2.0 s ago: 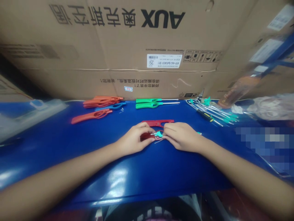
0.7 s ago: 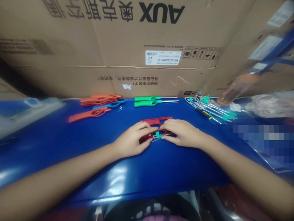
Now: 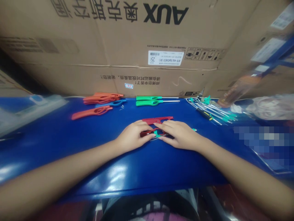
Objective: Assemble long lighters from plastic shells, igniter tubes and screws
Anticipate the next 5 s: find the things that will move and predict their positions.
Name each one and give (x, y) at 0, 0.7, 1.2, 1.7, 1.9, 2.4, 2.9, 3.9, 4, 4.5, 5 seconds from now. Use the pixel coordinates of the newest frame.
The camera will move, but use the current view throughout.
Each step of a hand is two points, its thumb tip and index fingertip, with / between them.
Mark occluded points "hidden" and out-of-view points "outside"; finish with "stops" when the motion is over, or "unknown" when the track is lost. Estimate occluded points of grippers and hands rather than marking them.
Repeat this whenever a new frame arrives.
red lighter shell with igniter tube and green trigger: (154, 133) (154, 132) (157, 131) (157, 131) (157, 131) (157, 131) (158, 132) (163, 134) (162, 134) (157, 135) (157, 135)
small piezo igniter with wire: hidden hidden hidden hidden hidden hidden hidden (209, 103) (207, 101) (153, 123) (154, 124)
left hand: (155, 135)/(155, 133) (149, 136)/(157, 127) (151, 138)/(158, 136) (151, 137)/(159, 136) (151, 136)/(159, 136) (151, 137)/(159, 136) (151, 137)/(157, 128) (155, 138)/(160, 130) (155, 135)/(159, 129) (153, 128)/(157, 127) (154, 129)/(153, 127)
right hand: (160, 137)/(154, 126) (169, 147)/(157, 134) (169, 147)/(157, 137) (168, 144)/(161, 138) (168, 141)/(161, 136) (168, 141)/(163, 137) (210, 103)/(206, 101) (204, 103)/(204, 106) (198, 100)/(199, 102) (155, 130)/(157, 131) (167, 142)/(166, 142)

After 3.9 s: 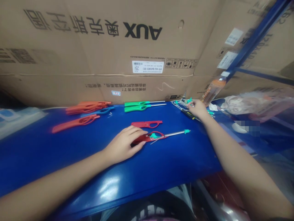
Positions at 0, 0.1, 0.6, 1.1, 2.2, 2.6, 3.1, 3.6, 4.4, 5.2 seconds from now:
red lighter shell with igniter tube and green trigger: (150, 137) (150, 137) (144, 138) stops
small piezo igniter with wire: (191, 105) (188, 103) (141, 128) (143, 129) (145, 133) stops
left hand: (144, 142)/(149, 134) (144, 140)/(148, 133) (141, 133)/(146, 131) (142, 134)/(142, 132) (142, 135)/(144, 133) (142, 137)/(146, 134) (142, 135)/(144, 129) (142, 135)/(145, 132) stops
right hand: (186, 105)/(187, 107) (181, 103)/(182, 105) (143, 134)/(146, 135) (156, 145)/(155, 145) (151, 133)/(150, 135) stops

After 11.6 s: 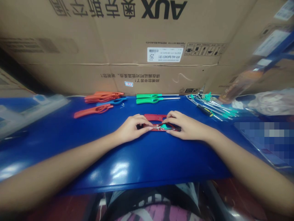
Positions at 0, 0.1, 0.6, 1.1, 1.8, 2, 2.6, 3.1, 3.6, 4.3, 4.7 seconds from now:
left hand: (152, 128)/(154, 126) (152, 128)/(155, 126) (152, 129)/(154, 127) (152, 129)/(154, 128) (151, 130)/(153, 126) (152, 131)/(156, 127) (150, 132)/(161, 131) stops
right hand: (169, 131)/(162, 125) (169, 132)/(162, 125) (168, 138)/(156, 124) (170, 143)/(157, 127) (171, 129)/(167, 128) (169, 129)/(167, 128) (168, 130)/(168, 131) (172, 132)/(171, 135) (171, 129)/(171, 130) stops

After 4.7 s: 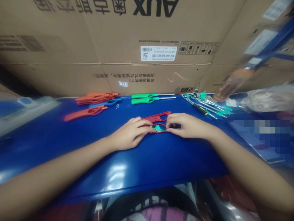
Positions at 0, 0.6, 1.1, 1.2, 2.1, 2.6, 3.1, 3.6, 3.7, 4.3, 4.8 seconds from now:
red plastic shell half: (155, 117) (156, 117) (162, 115) (163, 114) (158, 121) (155, 127) stops
left hand: (146, 132)/(157, 132) (146, 132)/(156, 132) (145, 128)/(152, 125) (143, 127)/(150, 126) (148, 129)/(152, 116) (148, 133)/(152, 125) (148, 133)/(152, 127) stops
right hand: (169, 130)/(168, 132) (167, 123)/(165, 125) (170, 116)/(170, 116) (172, 113)/(171, 113) (164, 127)/(161, 118) (163, 131)/(157, 123) (163, 132)/(158, 125) stops

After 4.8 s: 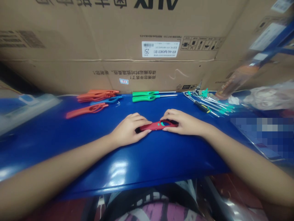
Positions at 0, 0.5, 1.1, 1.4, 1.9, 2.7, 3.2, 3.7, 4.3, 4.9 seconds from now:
red lighter shell with igniter tube and green trigger: (155, 128) (155, 128) (156, 127) (156, 127) (155, 128) (155, 128) (157, 123) (156, 121) (156, 124) (153, 129)
red plastic shell half: (156, 125) (156, 125) (156, 124) (156, 124) (156, 126) (155, 125) (157, 121) (157, 119) (156, 122) (153, 127)
left hand: (150, 131)/(153, 125) (149, 131)/(152, 125) (150, 130)/(154, 124) (150, 130)/(153, 124) (151, 132)/(153, 126) (151, 133)/(155, 125) (149, 128)/(153, 122) (149, 126)/(152, 120) (149, 116)/(153, 119) (153, 133)/(159, 127)
right hand: (164, 130)/(160, 123) (164, 131)/(160, 123) (164, 130)/(157, 122) (165, 128)/(157, 125) (165, 129)/(158, 127) (162, 129)/(158, 126) (167, 125)/(167, 122) (170, 123)/(170, 119) (161, 132)/(155, 118) (160, 131)/(158, 130)

